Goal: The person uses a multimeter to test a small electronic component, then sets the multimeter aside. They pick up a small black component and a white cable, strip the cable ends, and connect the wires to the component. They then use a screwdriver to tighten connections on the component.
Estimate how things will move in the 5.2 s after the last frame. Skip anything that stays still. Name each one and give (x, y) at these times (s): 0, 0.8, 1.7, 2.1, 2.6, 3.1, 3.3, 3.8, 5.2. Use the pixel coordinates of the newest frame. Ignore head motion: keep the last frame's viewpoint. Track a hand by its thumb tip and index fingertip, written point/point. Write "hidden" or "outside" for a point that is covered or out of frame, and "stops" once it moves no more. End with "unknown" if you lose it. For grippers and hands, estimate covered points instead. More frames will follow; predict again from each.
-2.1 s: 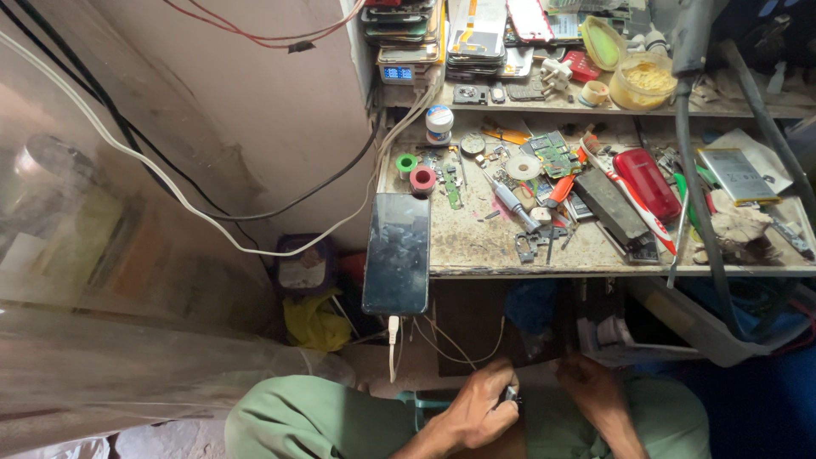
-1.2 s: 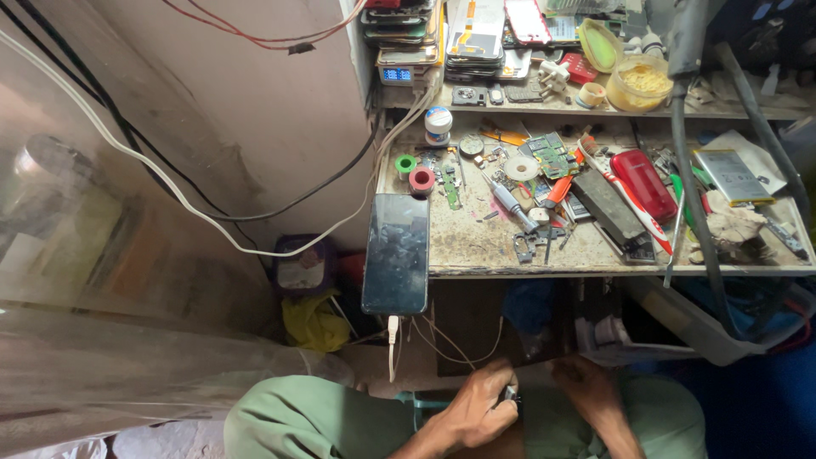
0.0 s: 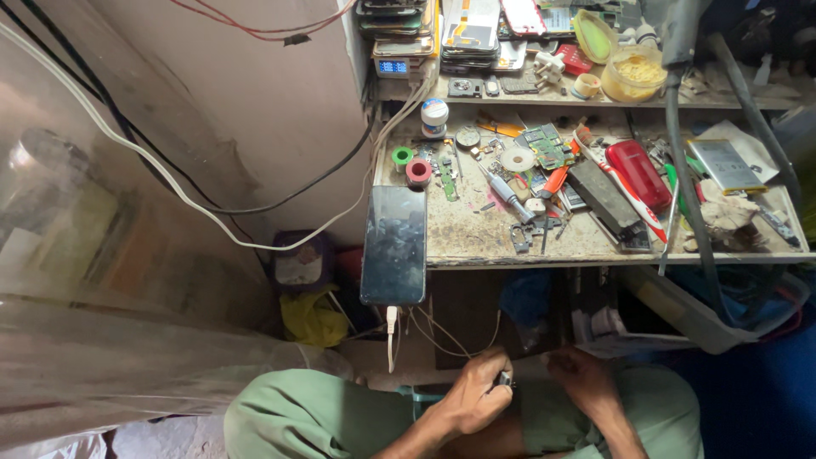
right hand: (548, 363)/(551, 357) (549, 362)/(551, 357) (546, 362)/(549, 359) (544, 362)/(548, 359) (545, 362)/(548, 359) (544, 362)/(548, 360) (544, 362)/(548, 360) (545, 363)/(547, 358) (516, 388)/(510, 386)

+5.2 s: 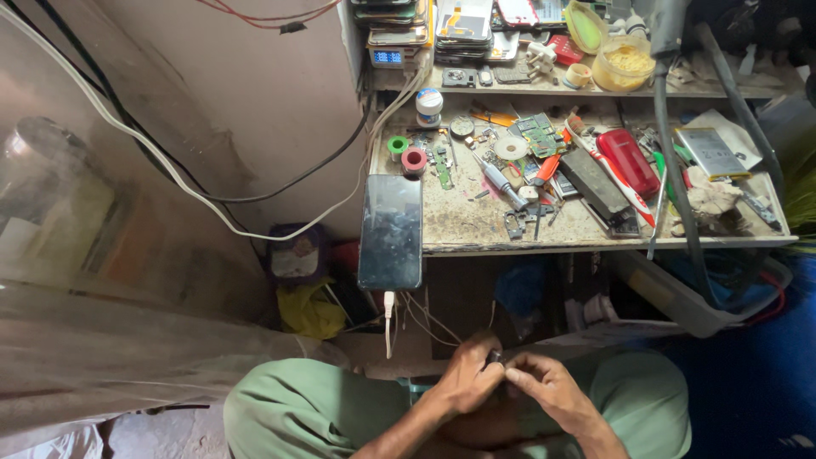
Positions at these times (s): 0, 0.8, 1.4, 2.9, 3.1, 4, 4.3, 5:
small dark component with thin wires: (495, 358) (496, 352) (494, 349) (469, 347) (471, 351) (488, 347) (490, 346) (506, 371)
left hand: (500, 367)/(493, 358) (498, 367)/(500, 353) (497, 363)/(500, 354) (496, 360)/(482, 355) (501, 361)/(495, 357) (497, 360)/(508, 341) (488, 344)/(506, 336) (505, 383)/(511, 374)
right hand: (510, 376)/(504, 375) (524, 356)/(518, 357) (516, 356)/(512, 355) (522, 357)/(519, 354) (518, 359)/(516, 355) (528, 356)/(526, 351) (535, 352)/(531, 349) (523, 326)/(519, 322)

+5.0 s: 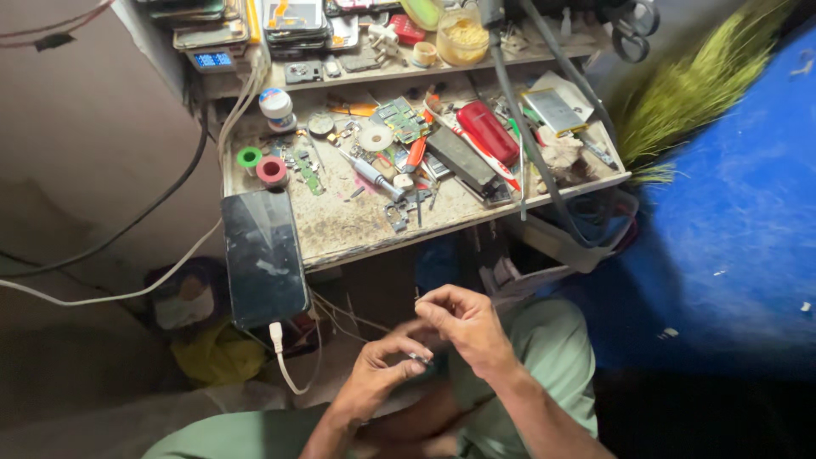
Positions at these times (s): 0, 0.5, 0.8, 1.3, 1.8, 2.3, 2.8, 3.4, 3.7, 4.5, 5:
small dark component with thin wires: (420, 358) (404, 342) (402, 340) (404, 329) (407, 328) (406, 330) (392, 323) (392, 327) (398, 333) stops
left hand: (421, 370)/(425, 359) (407, 347)/(414, 343) (405, 346)/(410, 341) (401, 334)/(408, 334) (404, 334)/(412, 330) (408, 335)/(412, 337) (388, 328)/(399, 324) (391, 335)/(392, 329) (399, 338)/(401, 332) stops
right hand: (425, 309)/(422, 306) (441, 293)/(439, 289) (444, 248)/(446, 242) (482, 234)/(484, 229) (430, 245)/(436, 238) (361, 228)/(365, 219) (399, 253)/(397, 246) (408, 339)/(409, 323) (412, 332)/(408, 329) stops

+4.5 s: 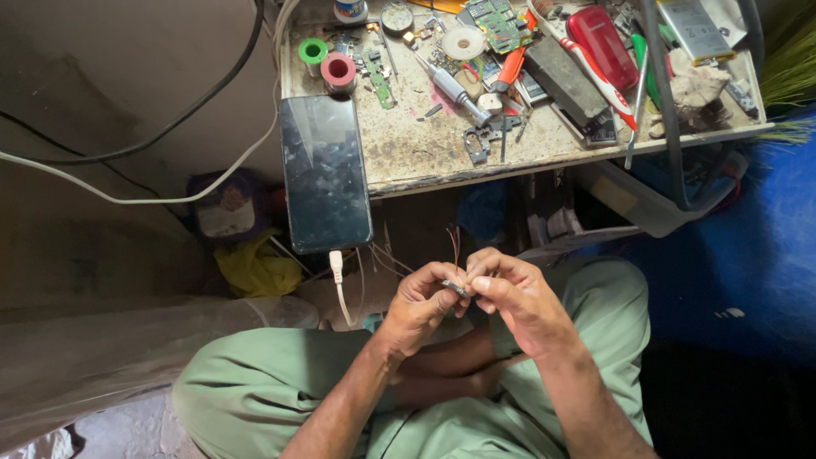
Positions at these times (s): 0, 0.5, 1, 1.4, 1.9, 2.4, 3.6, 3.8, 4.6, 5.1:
silver metal tweezers: hidden hidden hidden hidden hidden hidden (534, 100) (535, 92) (587, 69) (623, 55)
small blue circuit board: (529, 88) (529, 88) (529, 88) (529, 88) (529, 88) (529, 88) hidden hidden (521, 95) (516, 98)
right hand: (482, 283)/(475, 285) (478, 286)/(470, 283) (472, 285)/(464, 288) (474, 281)/(471, 288) (475, 276)/(470, 284) (476, 274)/(468, 282) (539, 115)/(549, 93) (529, 104)/(540, 77) (622, 82)/(628, 67) (676, 99)/(686, 92)

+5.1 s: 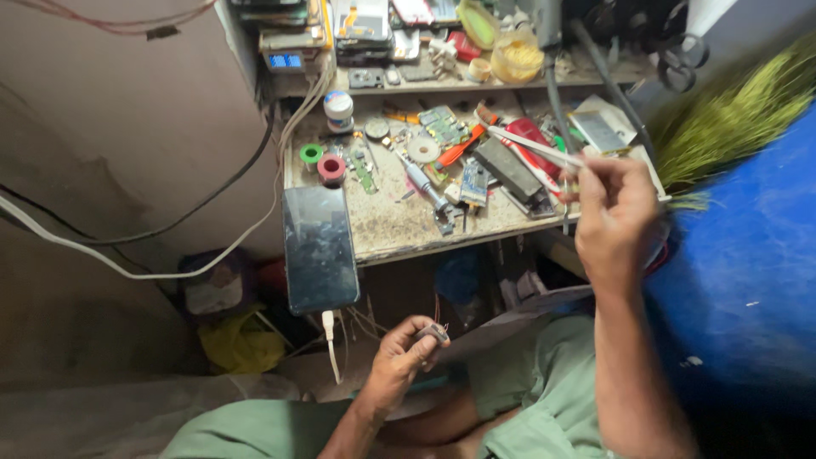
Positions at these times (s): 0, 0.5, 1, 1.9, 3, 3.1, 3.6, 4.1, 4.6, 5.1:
silver metal tweezers: (538, 148) (506, 333) (504, 329) (493, 330) stops
right hand: (581, 177)/(586, 172) (512, 371)/(496, 353) (463, 336)/(466, 333) (453, 336)/(454, 331) stops

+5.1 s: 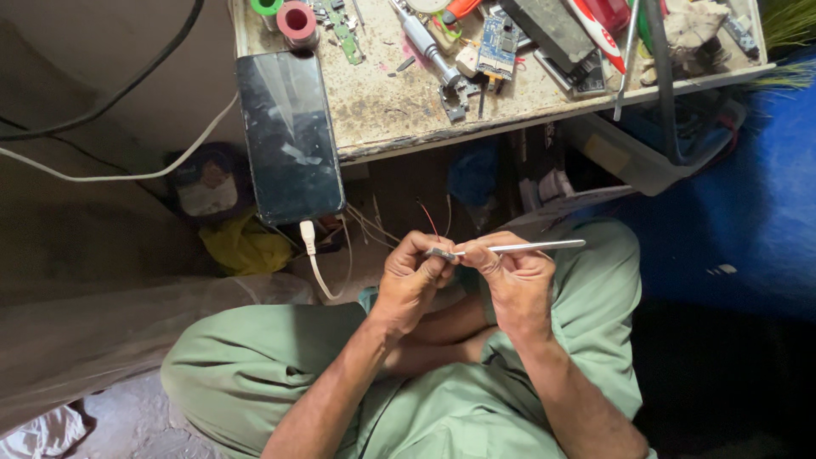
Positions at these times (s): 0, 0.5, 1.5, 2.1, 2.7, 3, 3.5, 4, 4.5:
small dark component with thin wires: (444, 255) (445, 255) (446, 256) (444, 255) (444, 258) (441, 256) (437, 260) (445, 268) (448, 273)
silver metal tweezers: (520, 247) (520, 250) (518, 254) (517, 253) (517, 254) (539, 242) (560, 80) (535, 55) (535, 55)
left hand: (438, 260)/(439, 256) (440, 260)/(441, 255) (444, 261)/(443, 257) (441, 262)/(442, 258) (442, 263)/(443, 260) (440, 259)/(443, 258) (432, 264)/(439, 261) (439, 271)/(444, 270) (440, 279)/(445, 277)
right hand: (472, 254)/(469, 247) (468, 255)/(468, 249) (466, 257)/(468, 249) (466, 256)/(468, 249) (466, 257)/(467, 251) (492, 245)/(484, 236) (544, 102)/(563, 90) (500, 203)/(493, 197) (477, 239)/(466, 240)

